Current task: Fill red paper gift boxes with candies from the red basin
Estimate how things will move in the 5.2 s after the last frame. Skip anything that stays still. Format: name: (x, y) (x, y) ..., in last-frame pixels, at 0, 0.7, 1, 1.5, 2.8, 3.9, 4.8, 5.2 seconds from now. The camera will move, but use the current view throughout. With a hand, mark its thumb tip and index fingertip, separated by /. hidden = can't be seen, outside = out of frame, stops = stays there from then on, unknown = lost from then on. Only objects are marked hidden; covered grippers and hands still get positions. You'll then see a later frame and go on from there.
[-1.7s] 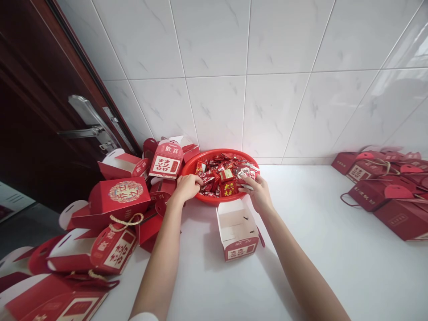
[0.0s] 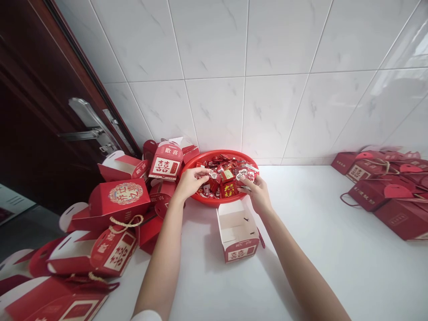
left hand: (209, 177)/(212, 174) (214, 192)/(208, 194) (216, 198)/(210, 194) (214, 188)/(218, 173) unknown

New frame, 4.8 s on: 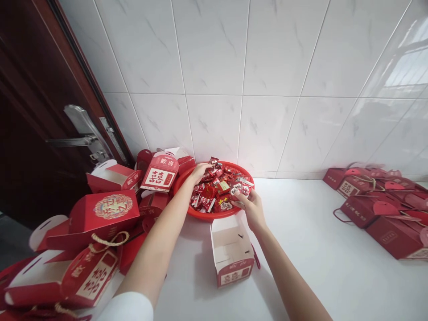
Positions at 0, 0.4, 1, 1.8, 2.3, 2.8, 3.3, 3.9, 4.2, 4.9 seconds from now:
left hand: (214, 165)/(214, 166) (217, 170)/(218, 170) (220, 172)/(217, 173) (225, 168)/(220, 170) (231, 168)/(227, 175) (221, 179)/(218, 177) (221, 167)/(218, 166) (224, 169)/(222, 169) (224, 170)/(222, 169) (232, 174)/(229, 173)

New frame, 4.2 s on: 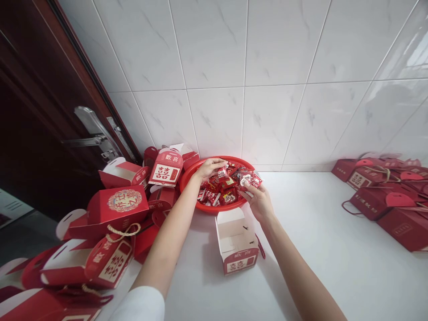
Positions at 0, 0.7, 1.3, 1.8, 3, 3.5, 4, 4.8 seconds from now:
red gift box with cream double-happiness label: (237, 243) (237, 243) (237, 243) (237, 243) (237, 243) (237, 243) (237, 243) (242, 260)
handful of red and white wrapped candies: (250, 179) (250, 179) (241, 216) (239, 215) (237, 218) (238, 247) stops
left hand: (228, 164)/(226, 163) (235, 168)/(233, 167) (241, 222)/(239, 220) (240, 206)/(242, 206) (237, 216)/(240, 210) (239, 220)/(244, 219) (224, 219)/(225, 218) (225, 248)/(235, 226)
right hand: (244, 182)/(247, 179) (246, 184)/(247, 179) (249, 233)/(244, 223) (242, 230)/(236, 219) (236, 231)/(236, 223) (243, 222)/(238, 214) (250, 224)/(248, 220) (262, 228)/(256, 225)

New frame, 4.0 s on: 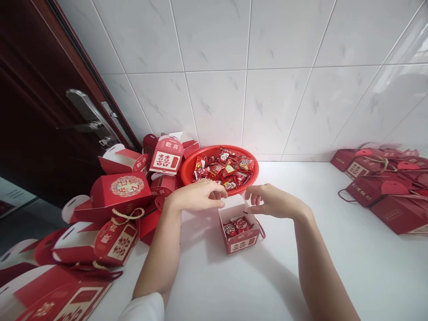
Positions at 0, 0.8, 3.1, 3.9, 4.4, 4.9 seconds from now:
red gift box with cream double-happiness label: (240, 231) (240, 242) (242, 237) (244, 238) (254, 232) (254, 230)
left hand: (225, 204)/(226, 203) (226, 230)/(235, 211) (241, 231)/(240, 225) (242, 222)/(242, 218) (256, 213)/(249, 211) (252, 220)/(254, 216)
right hand: (250, 209)/(248, 205) (261, 212)/(255, 210) (244, 231)/(249, 212) (288, 213)/(285, 207) (261, 221)/(259, 219) (262, 219)/(260, 218)

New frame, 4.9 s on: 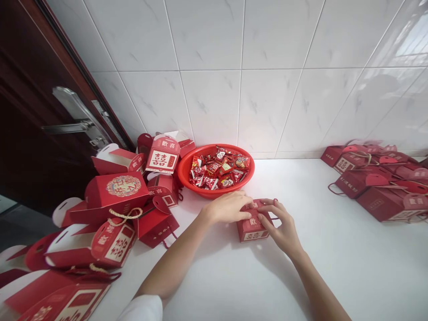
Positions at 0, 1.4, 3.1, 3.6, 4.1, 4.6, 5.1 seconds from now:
red gift box with cream double-happiness label: (253, 222) (269, 222) (389, 239) stops
red gift box with round gold emblem: (157, 223) (157, 223) (157, 223) (157, 223) (157, 223) (157, 223) (153, 235)
left hand: (250, 215)/(251, 211) (257, 216)/(258, 203) (249, 233)/(257, 229) (249, 234)/(257, 228) (249, 235)/(252, 233) (235, 242)/(239, 236) (133, 229)/(136, 222)
right hand: (260, 213)/(258, 212) (256, 217)/(259, 199) unknown

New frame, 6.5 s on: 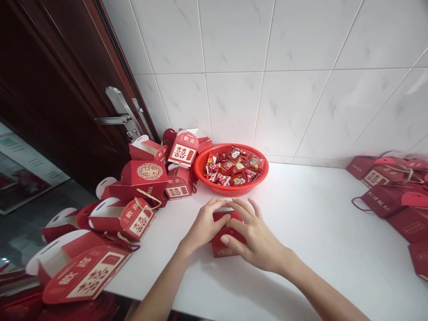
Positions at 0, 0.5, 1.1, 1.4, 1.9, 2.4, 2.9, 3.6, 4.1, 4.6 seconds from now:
red gift box with round gold emblem: (227, 234) (228, 231) (234, 227) (233, 223) (238, 219) (237, 223) (237, 218) stops
left hand: (229, 214)/(234, 203) (228, 211)/(235, 203) (233, 204)/(237, 206) (227, 200)/(226, 211) (226, 226)/(228, 204) (223, 235)/(225, 208) (221, 225)/(223, 200) (220, 199)/(220, 194) (222, 176)/(227, 174) (250, 176)/(246, 169)
right hand: (223, 237)/(221, 231) (221, 243)/(219, 225) (229, 239)/(227, 225) (238, 223)/(236, 221) (259, 205)/(258, 200) (253, 206)/(258, 209) (257, 224)/(256, 205) (265, 210)/(257, 195) (262, 204)/(259, 211) (266, 200)/(262, 207)

